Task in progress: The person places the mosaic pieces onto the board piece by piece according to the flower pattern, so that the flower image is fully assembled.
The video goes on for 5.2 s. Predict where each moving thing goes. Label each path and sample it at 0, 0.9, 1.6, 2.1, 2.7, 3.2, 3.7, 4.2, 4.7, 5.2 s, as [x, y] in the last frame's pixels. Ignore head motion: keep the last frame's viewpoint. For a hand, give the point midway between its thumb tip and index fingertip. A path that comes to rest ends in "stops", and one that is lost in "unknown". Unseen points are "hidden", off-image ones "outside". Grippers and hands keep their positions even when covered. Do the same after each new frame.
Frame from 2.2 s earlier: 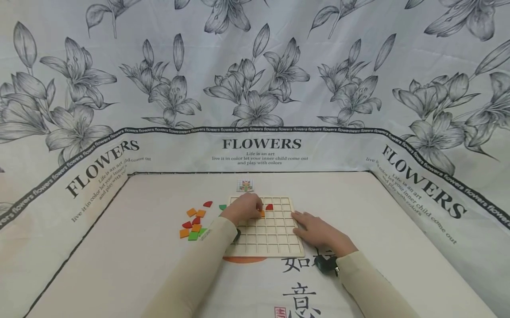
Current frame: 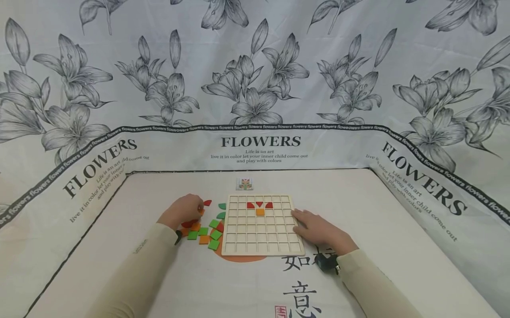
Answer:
orange square tile: [199, 208] [211, 207] [230, 207] [243, 206] [258, 208] [267, 211] stops
left hand: [211, 214] [222, 211] [238, 209] [254, 209] [267, 209] [276, 212] [277, 213] [279, 213] [278, 211] [265, 206]

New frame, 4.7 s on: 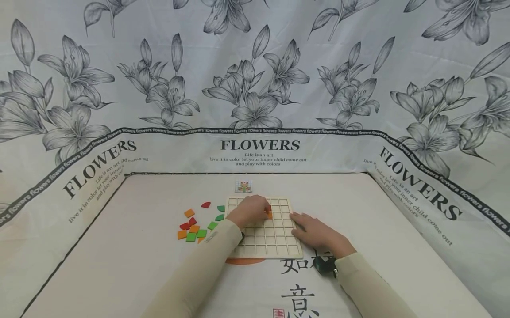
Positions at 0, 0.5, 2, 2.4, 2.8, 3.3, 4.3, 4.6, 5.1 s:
orange square tile: [190, 213] [190, 213] hidden hidden hidden [192, 211] [219, 208] [229, 208] [241, 211]
left hand: [276, 214] [263, 208] [213, 208] [203, 211] [199, 214] [200, 213] [229, 209] [238, 210] [249, 212]

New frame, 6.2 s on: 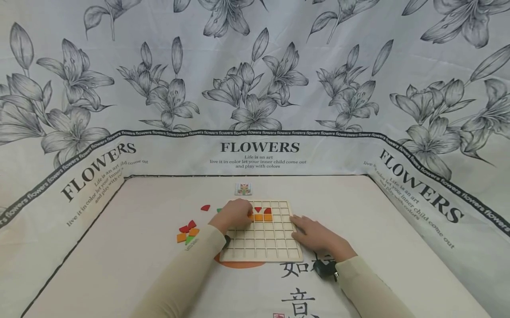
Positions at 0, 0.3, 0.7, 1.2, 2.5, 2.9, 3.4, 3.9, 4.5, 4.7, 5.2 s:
left hand: [256, 220] [257, 219] [258, 218] [257, 216] [222, 207] [218, 214] [209, 228] [205, 232] stops

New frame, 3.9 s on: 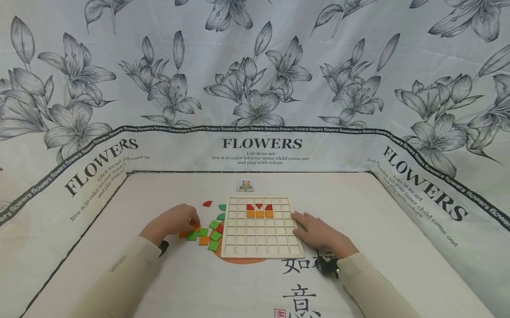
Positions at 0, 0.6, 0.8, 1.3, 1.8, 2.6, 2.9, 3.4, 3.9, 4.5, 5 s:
orange square tile: [197, 228] [197, 227] [197, 227] [197, 226] [205, 221] [234, 218] [240, 218] [251, 218] [259, 221] stops
left hand: [207, 228] [207, 228] [206, 228] [206, 227] [215, 223] [245, 219] [251, 219] [261, 219] [267, 222] stops

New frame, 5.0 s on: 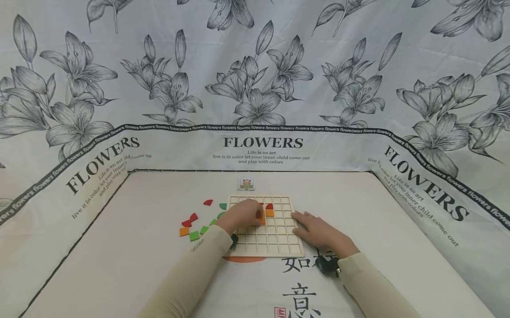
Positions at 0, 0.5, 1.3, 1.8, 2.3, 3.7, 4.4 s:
teal quarter-circle tile: [223, 206] [223, 206] [223, 206] [223, 206] [223, 208] [250, 219] [253, 221]
left hand: [269, 221] [249, 206] [231, 205] [229, 205] [230, 205] [258, 216] [260, 220]

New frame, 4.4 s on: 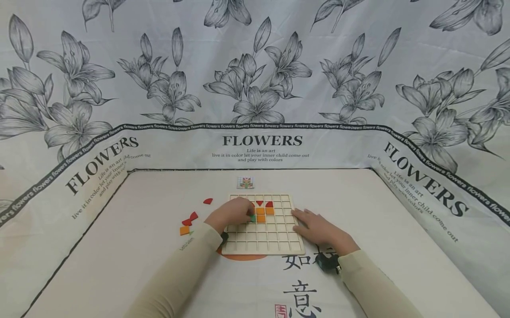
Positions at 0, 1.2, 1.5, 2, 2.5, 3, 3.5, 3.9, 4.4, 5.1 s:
teal quarter-circle tile: [222, 214] [222, 214] [222, 214] [222, 214] [223, 214] [227, 211] [241, 210] [254, 211] [268, 215] [271, 219]
left hand: [261, 218] [242, 204] [233, 207] [231, 212] [231, 213] [237, 209] [250, 209] [263, 210] [275, 214] [279, 217]

